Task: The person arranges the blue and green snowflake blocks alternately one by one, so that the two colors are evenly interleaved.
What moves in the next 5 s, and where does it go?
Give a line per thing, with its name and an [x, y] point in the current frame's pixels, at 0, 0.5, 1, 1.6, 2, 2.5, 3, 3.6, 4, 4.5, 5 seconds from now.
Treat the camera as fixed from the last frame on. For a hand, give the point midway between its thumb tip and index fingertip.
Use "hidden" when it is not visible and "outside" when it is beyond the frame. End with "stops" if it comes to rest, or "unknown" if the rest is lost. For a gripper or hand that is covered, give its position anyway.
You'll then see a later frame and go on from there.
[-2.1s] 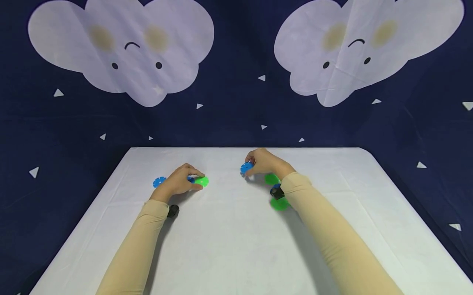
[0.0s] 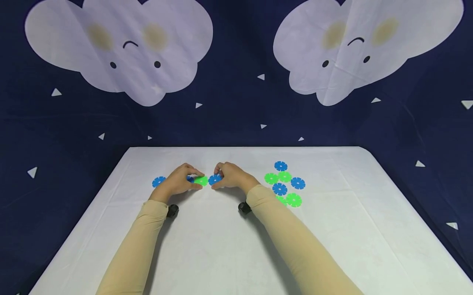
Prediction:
left hand: [203, 182] [203, 182] [203, 182] [204, 182] [204, 182] [216, 180] stops
right hand: [214, 182] [214, 183] [214, 182] [215, 181] [241, 175] [269, 177] stops

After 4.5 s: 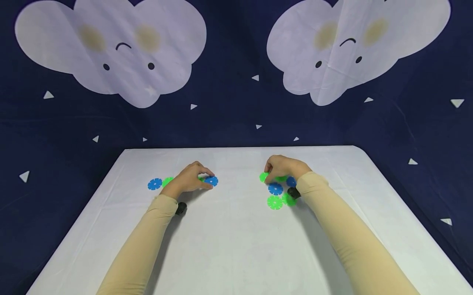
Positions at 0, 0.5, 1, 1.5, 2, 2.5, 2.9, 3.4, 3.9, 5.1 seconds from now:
green snowflake block: [266, 177] [264, 176] [265, 176] [266, 177] [263, 176] [253, 176] [242, 176] [233, 177] [228, 179] [225, 181]
right hand: [267, 179] [265, 179] [264, 179] [264, 180] [263, 180] [252, 178] [240, 178] [232, 179] [226, 181] [223, 182]

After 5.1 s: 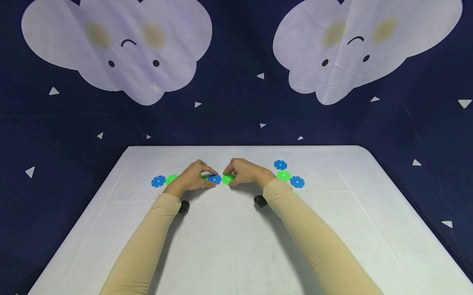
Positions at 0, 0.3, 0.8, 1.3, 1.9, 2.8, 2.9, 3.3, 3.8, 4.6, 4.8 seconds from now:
left hand: [217, 180] [217, 180] [218, 181] [218, 180] [230, 180] stops
right hand: [227, 181] [227, 181] [230, 179] [247, 169] [274, 161] [280, 164] stops

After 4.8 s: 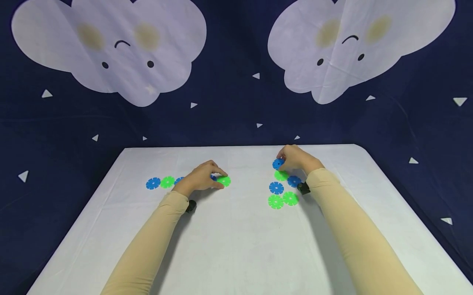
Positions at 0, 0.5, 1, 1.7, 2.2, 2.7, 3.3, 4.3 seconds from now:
blue snowflake block: [279, 164] [271, 162] [253, 171] [239, 179] stops
left hand: [226, 183] [226, 182] [226, 182] [226, 182] [226, 182] [226, 182] [229, 181] [238, 182]
right hand: [279, 164] [271, 163] [252, 173] [239, 182] [238, 183] [243, 180] [268, 170] [281, 175]

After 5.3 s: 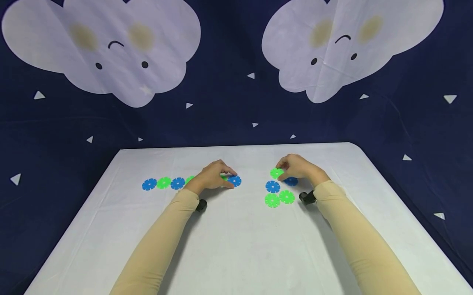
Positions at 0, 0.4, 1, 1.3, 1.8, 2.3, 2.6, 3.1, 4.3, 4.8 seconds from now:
green snowflake block: [277, 173] [278, 170] [278, 171] [278, 171] [274, 169] [265, 170] [261, 174] [254, 177] [249, 180] [248, 180]
right hand: [278, 175] [279, 173] [278, 173] [277, 173] [273, 171] [266, 173] [261, 176] [255, 179] [249, 183] [248, 183]

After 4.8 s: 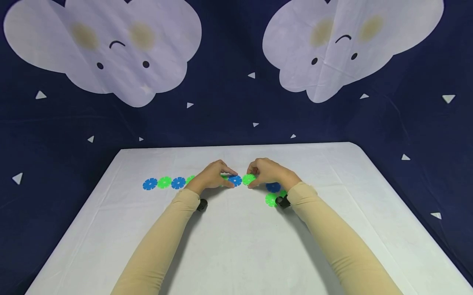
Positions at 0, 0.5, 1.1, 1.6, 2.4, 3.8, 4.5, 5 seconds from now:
blue snowflake block: [273, 187] [273, 187] [273, 187] [273, 187] [273, 187] [272, 185] [271, 183] [266, 178]
left hand: [237, 181] [236, 181] [237, 182] [238, 181] [248, 180] stops
right hand: [249, 183] [249, 183] [249, 182] [264, 183] [273, 188] [273, 187] [272, 185] [266, 181]

